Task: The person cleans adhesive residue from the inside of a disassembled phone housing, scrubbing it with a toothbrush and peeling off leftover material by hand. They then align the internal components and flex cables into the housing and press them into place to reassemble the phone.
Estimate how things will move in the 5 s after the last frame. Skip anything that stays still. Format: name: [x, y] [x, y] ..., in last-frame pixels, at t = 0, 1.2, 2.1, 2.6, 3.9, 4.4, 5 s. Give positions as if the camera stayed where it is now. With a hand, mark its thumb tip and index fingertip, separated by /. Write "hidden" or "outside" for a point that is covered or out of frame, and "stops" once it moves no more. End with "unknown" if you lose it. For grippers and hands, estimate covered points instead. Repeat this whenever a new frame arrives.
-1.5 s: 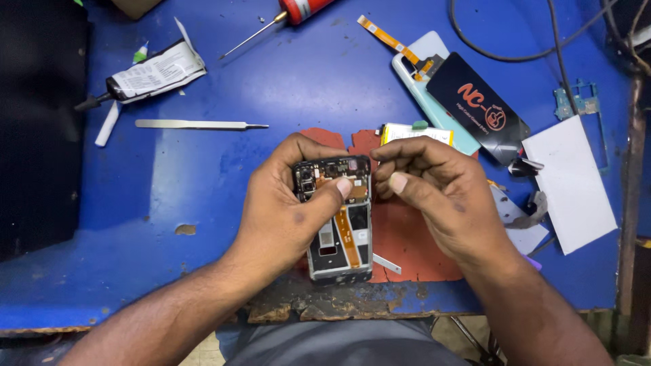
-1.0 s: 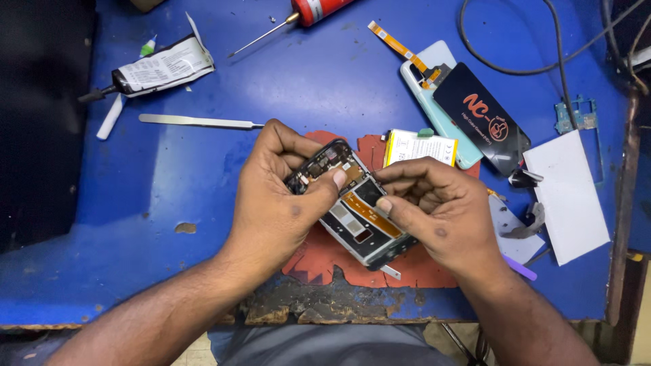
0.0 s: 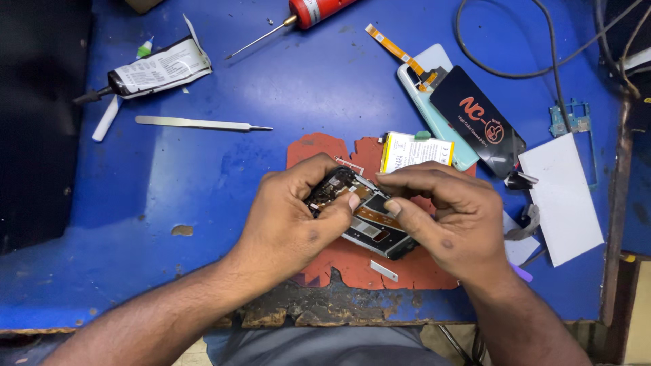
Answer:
open phone chassis with motherboard and orange flex cable: [360, 212] [378, 215] [366, 234] [367, 235] [362, 238] stops
left hand: [354, 201]/[356, 191] [356, 198]/[352, 193] [355, 215]/[358, 201] [358, 219]/[363, 196] [355, 224]/[352, 212] [357, 223]/[353, 210] [360, 226]/[352, 218]
right hand: [393, 205]/[387, 179] [465, 158]/[449, 178] [396, 215]/[391, 209] [389, 222]/[392, 218] [387, 213]/[393, 209] stops

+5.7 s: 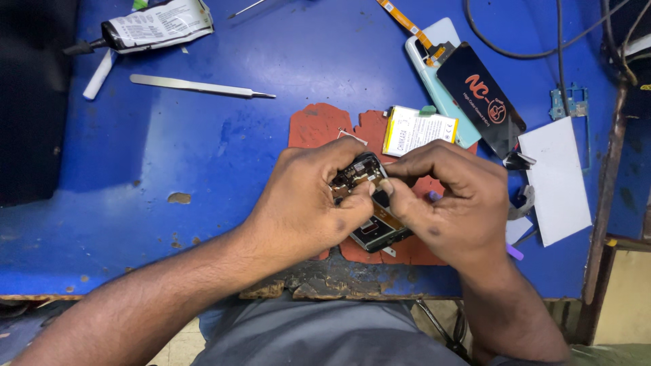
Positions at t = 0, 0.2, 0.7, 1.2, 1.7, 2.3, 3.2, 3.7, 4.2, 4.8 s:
left hand: [368, 188]/[360, 179] [369, 190]/[357, 185] [372, 199]/[367, 186] [368, 209]/[349, 199] [367, 206]/[355, 193] [373, 195]/[363, 186] [368, 179]/[363, 160] [364, 184]/[365, 176] [369, 184]/[371, 177] [370, 184]/[372, 177]
right hand: [390, 181]/[397, 170] [387, 179]/[397, 175] [390, 183]/[396, 179] [387, 189]/[394, 183] [387, 189]/[395, 185] [384, 185]/[394, 178] [387, 182]/[386, 165] [381, 190]/[394, 182] [385, 193]/[403, 186] [387, 196]/[404, 187]

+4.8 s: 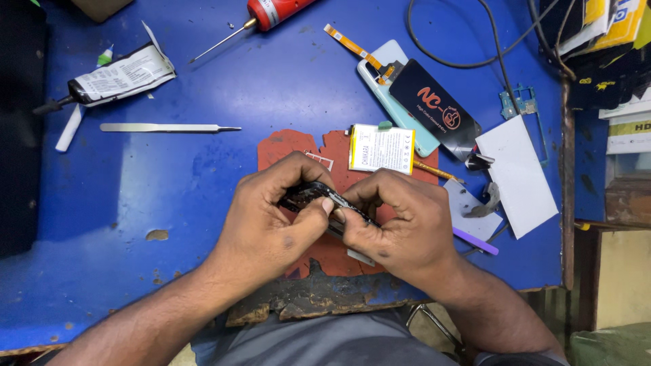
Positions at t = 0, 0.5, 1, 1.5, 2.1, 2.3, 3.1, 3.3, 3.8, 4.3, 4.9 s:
left hand: [323, 204]/[324, 197] [324, 201]/[324, 194] [309, 196]/[309, 142] [305, 201]/[314, 149] [307, 199]/[313, 145] [311, 199]/[318, 146] [305, 184]/[317, 166] [308, 184]/[320, 168] [304, 183]/[311, 185] [299, 177]/[303, 191] [295, 174]/[305, 179]
right hand: [341, 213]/[355, 202] [345, 213]/[355, 203] [354, 178]/[351, 170] [338, 190]/[337, 173] [332, 187]/[329, 175] [333, 187]/[330, 175] [342, 183]/[336, 161] [351, 181]/[342, 161] [348, 183]/[348, 174] [345, 192]/[349, 187] [345, 191]/[347, 183]

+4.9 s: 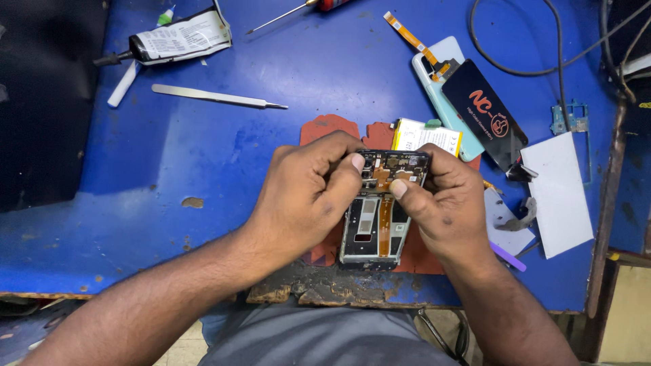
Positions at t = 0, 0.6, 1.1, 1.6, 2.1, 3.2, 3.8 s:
open phone chassis with motherboard and orange flex cable: [382, 208] [382, 220] [382, 221] [385, 220] [388, 212] [387, 211] [396, 196]
left hand: [356, 158]/[363, 165] [353, 154]/[378, 150] [356, 157]/[378, 153] [353, 172]/[379, 150] [357, 183]/[385, 133] [352, 207]/[390, 111] [374, 193]/[381, 99]
right hand: [397, 184]/[398, 176] [393, 179]/[381, 167] [392, 180]/[382, 168] [394, 179]/[383, 166] [401, 172]/[390, 155] [408, 160]/[387, 151] [419, 165]/[409, 145]

